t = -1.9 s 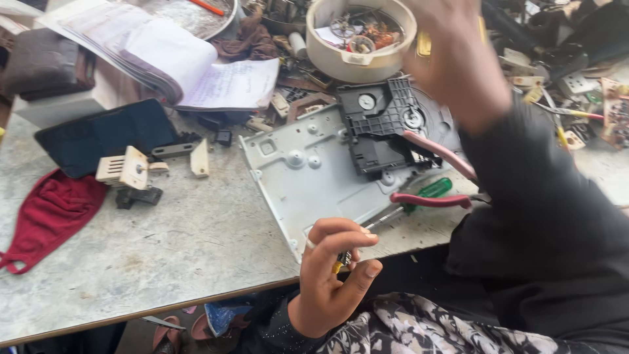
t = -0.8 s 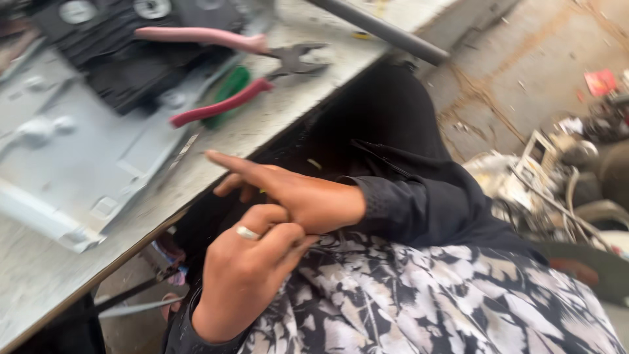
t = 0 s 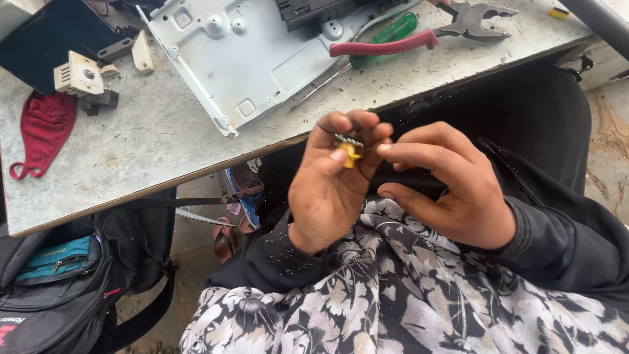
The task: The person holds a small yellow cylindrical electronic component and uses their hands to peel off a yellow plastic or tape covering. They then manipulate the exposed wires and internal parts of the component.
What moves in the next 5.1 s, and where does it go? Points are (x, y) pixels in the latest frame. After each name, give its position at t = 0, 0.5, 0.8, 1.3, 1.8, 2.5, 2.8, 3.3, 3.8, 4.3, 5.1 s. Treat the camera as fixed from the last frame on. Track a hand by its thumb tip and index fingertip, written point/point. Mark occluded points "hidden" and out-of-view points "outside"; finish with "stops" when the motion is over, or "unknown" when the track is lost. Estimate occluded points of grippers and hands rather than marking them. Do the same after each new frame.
small yellow transformer with metal pins: (349, 150) (379, 163) (385, 152) (392, 156) (389, 157) (393, 169) (392, 170) (390, 168) (390, 173) (399, 168) (396, 169)
left hand: (341, 151)/(350, 132) (379, 186)/(380, 108) (397, 178)/(377, 108) (393, 178)/(390, 140) (384, 171)/(387, 138) (391, 184)/(395, 155) (388, 189)/(397, 157) (383, 182)/(382, 153) (382, 181)/(377, 162) (388, 189)/(386, 152) (386, 176)/(377, 153)
right hand: (384, 194)/(387, 149) (392, 176)/(404, 158) (410, 166)/(413, 145) (404, 175)/(406, 164) (399, 177)/(409, 163) (396, 192)/(410, 174) (395, 195)/(409, 181) (400, 189)/(412, 163) (402, 187)/(415, 163) (401, 179)/(420, 166) (392, 184)/(422, 161)

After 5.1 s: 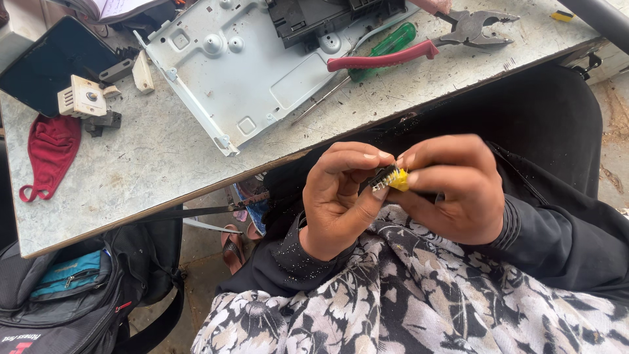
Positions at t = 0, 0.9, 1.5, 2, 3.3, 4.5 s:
left hand: (381, 186)/(371, 165) (385, 197)/(381, 175) (383, 193)/(380, 168) (378, 185)/(381, 157) (391, 190)/(390, 172) (388, 183)/(388, 165)
right hand: (388, 195)/(414, 172) (396, 192)/(408, 194) (396, 201)/(399, 164) (386, 193)/(399, 167) (401, 176)/(396, 171) (397, 175)/(396, 174)

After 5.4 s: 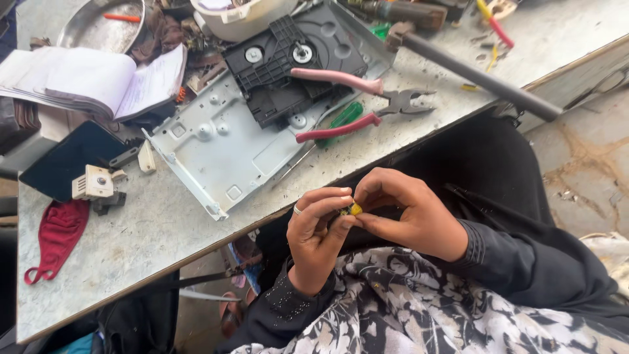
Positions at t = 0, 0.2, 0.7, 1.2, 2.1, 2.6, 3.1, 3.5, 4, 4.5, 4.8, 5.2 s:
small yellow transformer with metal pins: (352, 208) (356, 202) (356, 204) (358, 208) (361, 210) (362, 212) (360, 209) (365, 210) (368, 212) (366, 210) (364, 208) (354, 203)
left hand: (353, 217)/(348, 197) (356, 215)/(352, 194) (356, 209)/(355, 197) (358, 210)/(357, 200) (362, 216)/(358, 206) (363, 220)/(360, 211) (360, 215)/(357, 206) (367, 216)/(365, 207) (370, 219)/(367, 209) (365, 213)/(365, 204) (364, 210)/(361, 201) (356, 208)/(353, 198)
right hand: (360, 219)/(357, 200) (369, 209)/(364, 194) (369, 208)/(364, 196) (369, 211)/(367, 204) (368, 210)/(367, 204) (370, 214)/(365, 206) (370, 208)/(364, 199) (375, 203)/(370, 197) (377, 207)/(376, 197) (382, 207)/(379, 198) (377, 204)/(376, 196) (367, 200)/(362, 189)

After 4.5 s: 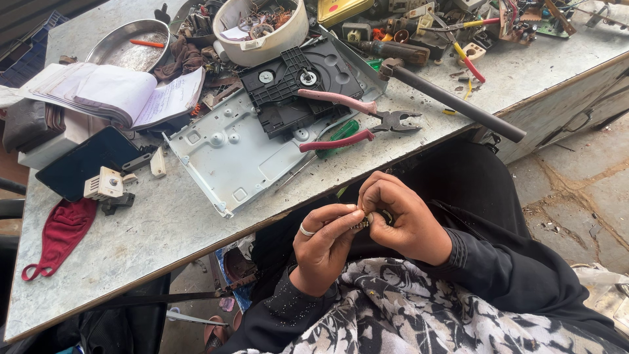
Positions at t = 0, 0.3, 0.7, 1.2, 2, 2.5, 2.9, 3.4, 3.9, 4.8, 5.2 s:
small yellow transformer with metal pins: (361, 222) (358, 221) (350, 216) (360, 218) (347, 210) (356, 215) (352, 215) (350, 204) (337, 206) (342, 205) (343, 202)
left hand: (360, 224)/(360, 214) (358, 222)/(357, 212) (352, 220)/(349, 209) (359, 223)/(359, 213) (350, 212)/(346, 203) (357, 218)/(358, 207) (354, 213)/(351, 203) (351, 215)/(346, 189) (345, 217)/(337, 186) (345, 218)/(346, 190) (347, 215)/(344, 187)
right hand: (374, 222)/(372, 213) (370, 219)/(369, 211) (361, 215)/(357, 204) (367, 215)/(366, 208) (358, 209)/(354, 197) (366, 209)/(365, 205) (362, 214)/(361, 205) (363, 207)/(360, 202) (359, 218)/(357, 213) (365, 204)/(365, 191) (363, 207)/(356, 196)

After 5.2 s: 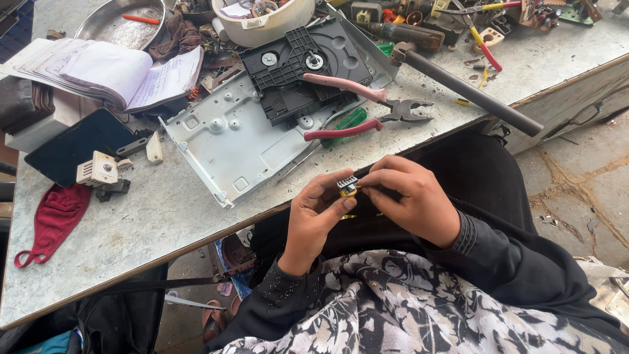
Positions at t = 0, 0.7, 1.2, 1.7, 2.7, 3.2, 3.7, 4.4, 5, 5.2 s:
small yellow transformer with metal pins: (348, 188) (343, 186) (369, 201) (347, 197) (349, 193) (348, 201) (350, 202) (340, 201) (325, 197) (325, 194)
strip of yellow tape: (356, 189) (353, 200) (373, 188) (357, 188) (369, 191) (374, 184) (376, 186) (371, 196) (367, 208) (371, 197)
left hand: (352, 202)/(349, 173) (347, 199)/(337, 186) (368, 211)/(363, 191) (350, 211)/(341, 192) (350, 199)/(349, 181) (350, 209)/(342, 185) (353, 211)/(356, 187) (346, 212)/(337, 182) (336, 200)/(332, 187) (331, 197)/(330, 180)
right hand: (369, 193)/(362, 182) (364, 214)/(361, 204) (380, 196)/(373, 189) (364, 192)/(364, 182) (370, 201)/(380, 193) (375, 193)/(385, 184) (378, 201)/(375, 170) (376, 200)/(377, 190) (380, 210)/(371, 201) (382, 198)/(375, 192)

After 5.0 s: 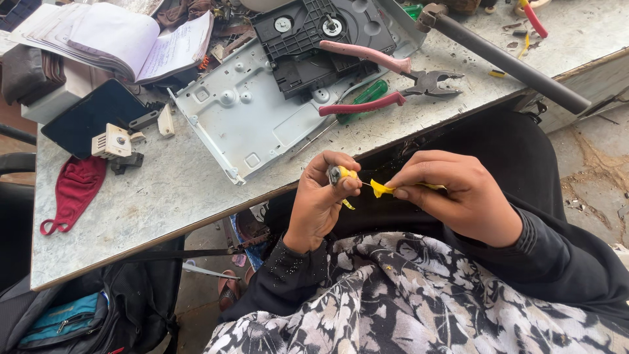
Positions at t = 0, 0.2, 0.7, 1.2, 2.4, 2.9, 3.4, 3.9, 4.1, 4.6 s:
small yellow transformer with metal pins: (341, 175) (341, 172) (342, 168) (354, 187) (335, 194) (336, 193) (315, 190) (292, 187) (312, 192) (315, 183)
strip of yellow tape: (387, 189) (392, 177) (416, 150) (427, 152) (397, 161) (376, 194) (370, 194) (440, 147) (401, 214) hidden
left hand: (353, 178)/(349, 165) (348, 175)/(347, 158) (350, 172)/(356, 150) (370, 187)/(378, 174) (360, 189)/(360, 202) (358, 190)/(360, 205) (336, 179)/(338, 198) (287, 167)/(295, 186) (306, 171)/(315, 190) (331, 174)/(338, 192)
right hand: (401, 191)/(392, 182) (404, 179)/(397, 172) (420, 151)/(416, 146) (419, 148)/(413, 137) (409, 159)/(391, 130) (384, 194)/(371, 184) (388, 183)/(388, 182) (469, 150)/(462, 144) (396, 193)/(386, 188) (400, 97)/(393, 91)

